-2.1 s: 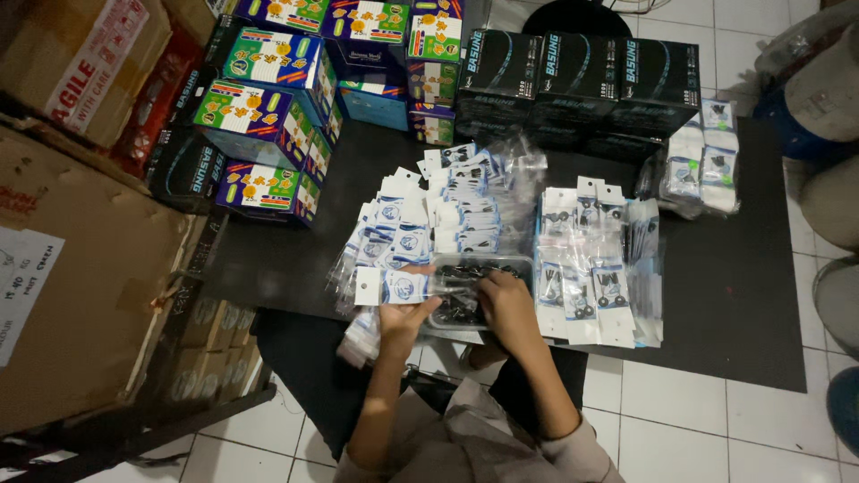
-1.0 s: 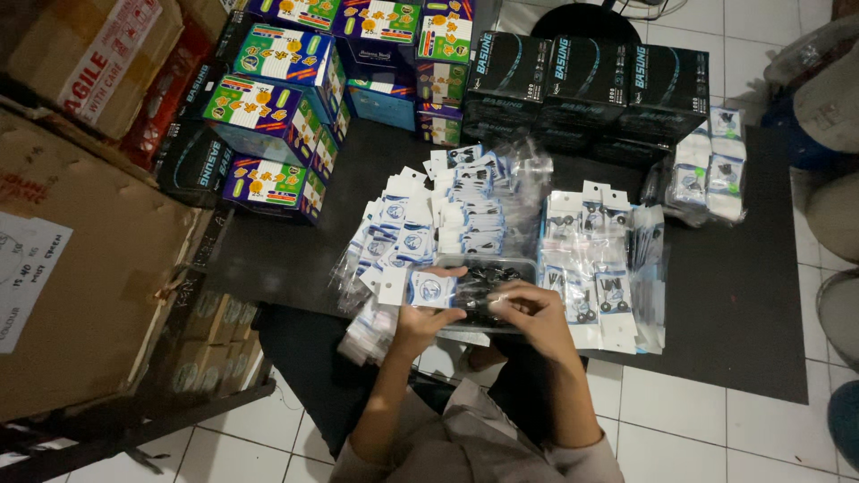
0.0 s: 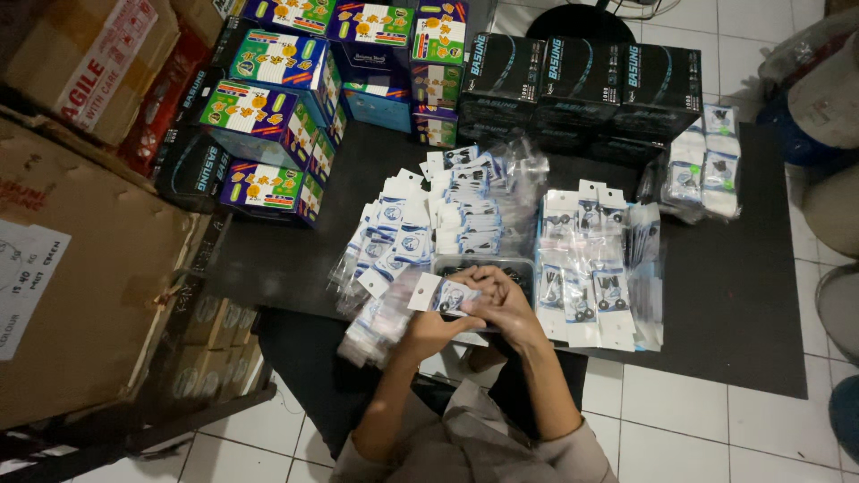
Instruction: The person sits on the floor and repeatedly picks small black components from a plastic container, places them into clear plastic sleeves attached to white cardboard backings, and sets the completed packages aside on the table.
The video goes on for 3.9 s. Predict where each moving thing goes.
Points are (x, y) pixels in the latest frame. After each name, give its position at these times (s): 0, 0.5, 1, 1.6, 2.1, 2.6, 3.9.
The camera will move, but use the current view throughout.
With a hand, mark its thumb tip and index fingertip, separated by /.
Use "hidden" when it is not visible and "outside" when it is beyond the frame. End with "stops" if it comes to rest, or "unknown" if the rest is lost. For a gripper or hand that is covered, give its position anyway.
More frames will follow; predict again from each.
clear sleeve with white and blue card: (452, 297) (460, 283) (461, 284) (460, 286) (418, 283) (433, 284) (403, 277)
small black component: (446, 306) (452, 292) (453, 292) (449, 293) (412, 288) (420, 288) (394, 285)
left hand: (487, 324)/(473, 289) (459, 305)/(445, 291) (465, 301)/(452, 301) (468, 304)/(458, 294) (435, 301)/(420, 288) (437, 304)/(422, 296) (413, 289)/(410, 288)
right hand: (465, 306)/(477, 279) (475, 309)/(484, 278) (470, 304)/(488, 277) (472, 306)/(485, 283) (491, 293)/(495, 274) (476, 315)/(468, 296) (469, 296)/(472, 284)

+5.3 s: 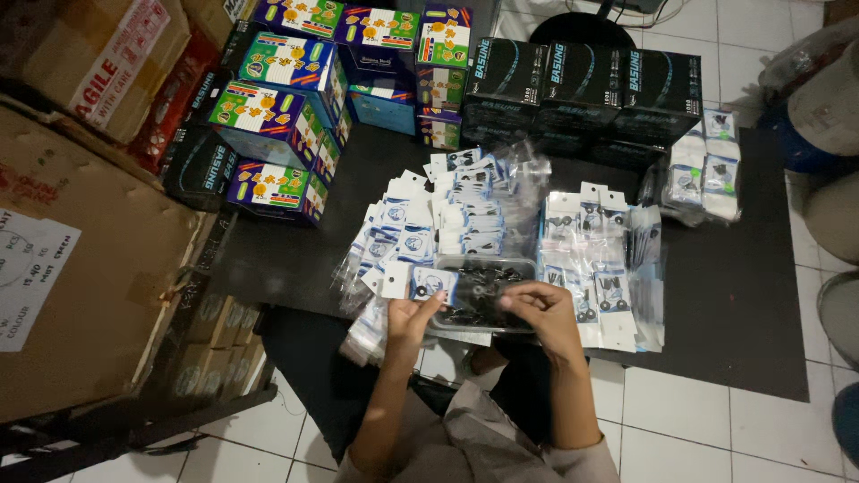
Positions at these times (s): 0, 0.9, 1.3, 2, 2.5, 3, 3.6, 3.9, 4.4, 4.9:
clear sleeve with white and blue card: (431, 283) (452, 288) (452, 288) (459, 301) (469, 294) (505, 223) (486, 229) (487, 241) (490, 242) (472, 240)
small black component: (421, 290) (440, 294) (438, 293) hidden hidden hidden hidden hidden hidden hidden
small black component: (501, 298) (465, 284) (458, 282) (459, 293) (463, 286) (510, 216) (484, 222) hidden hidden hidden
left hand: (442, 305)/(434, 289) (469, 291)/(456, 262) (463, 293)/(451, 263) (456, 308)/(447, 285) (477, 292)/(453, 314) (489, 269)/(483, 254) (492, 262)/(490, 258) (493, 261)/(491, 259) (493, 257)/(490, 251) (427, 239)/(419, 223)
right hand: (499, 302)/(506, 290) (483, 293)/(504, 275) (483, 301)/(503, 280) (478, 310)/(490, 293) (540, 288)/(522, 278) (528, 233)/(530, 223) (505, 233)/(507, 224) (511, 235)/(507, 233) (510, 249)/(502, 245) (530, 273)/(527, 260)

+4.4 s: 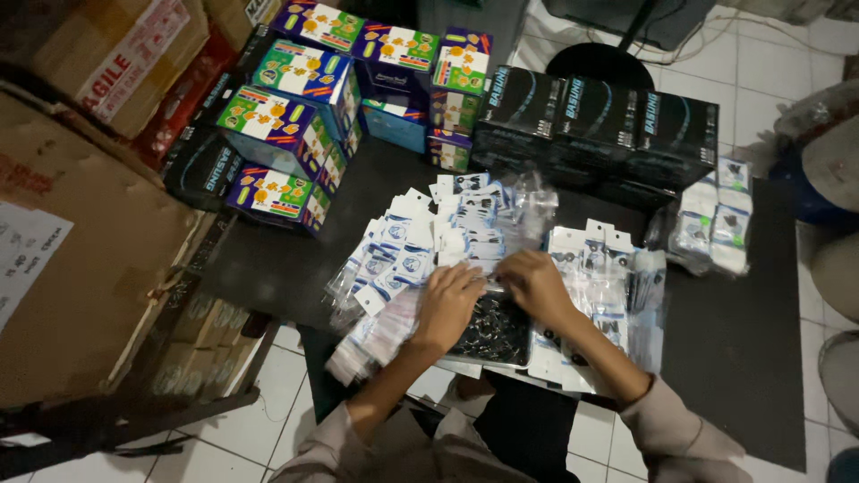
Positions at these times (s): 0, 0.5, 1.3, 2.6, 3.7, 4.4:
clear sleeve with white and blue card: (486, 275) (468, 273) stops
clear sleeve with white and blue card: hidden hidden (375, 264) (389, 299) (391, 326) (409, 339)
left hand: (487, 291)/(485, 284) (422, 266)/(415, 249) (388, 277)/(394, 263) (405, 311)/(410, 296) (390, 338)/(408, 328) (432, 343)/(431, 327)
right hand: (506, 283)/(497, 279) (523, 314)/(521, 301) (457, 364)/(461, 351) (463, 345)/(436, 345) (441, 379)/(423, 339) (442, 363)/(428, 344)

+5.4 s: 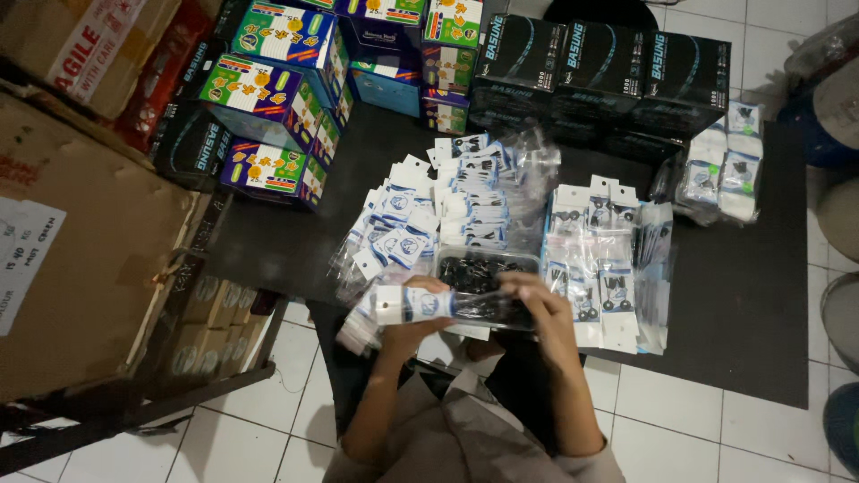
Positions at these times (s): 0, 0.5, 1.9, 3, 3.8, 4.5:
clear sleeve with white and blue card: (428, 303) (423, 303) (415, 295) (444, 300) (458, 294) (463, 296)
small black component: hidden hidden (493, 292) (462, 302) (466, 303) (433, 295)
left hand: (459, 321)/(440, 294) (456, 319)/(433, 289) (444, 311)/(421, 282) (466, 320)/(455, 288) (479, 293)/(462, 304) (483, 303)/(472, 295)
right hand: (519, 289)/(502, 292) (501, 281)/(494, 270) (506, 284)/(499, 285) (482, 313)/(486, 306) (478, 309)/(482, 301) (475, 308)/(484, 286)

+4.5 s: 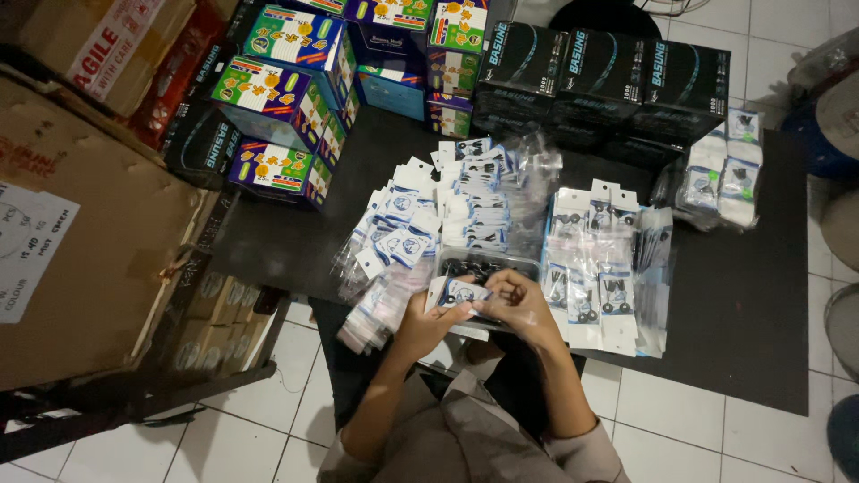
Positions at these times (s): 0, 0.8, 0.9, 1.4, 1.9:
clear sleeve with white and blue card: (464, 295) (415, 281) (415, 281) (411, 282) (438, 288)
small black component: (434, 294) (406, 287) (405, 288) (403, 289) (425, 294)
left hand: (484, 302)/(473, 294) (425, 297)/(409, 277) (426, 293)/(407, 271) (424, 294)/(404, 277) (440, 305)/(419, 292)
right hand: (476, 308)/(485, 287) (471, 281)/(476, 283) (468, 286)/(476, 280) (477, 288)/(484, 285) (499, 289)/(497, 279)

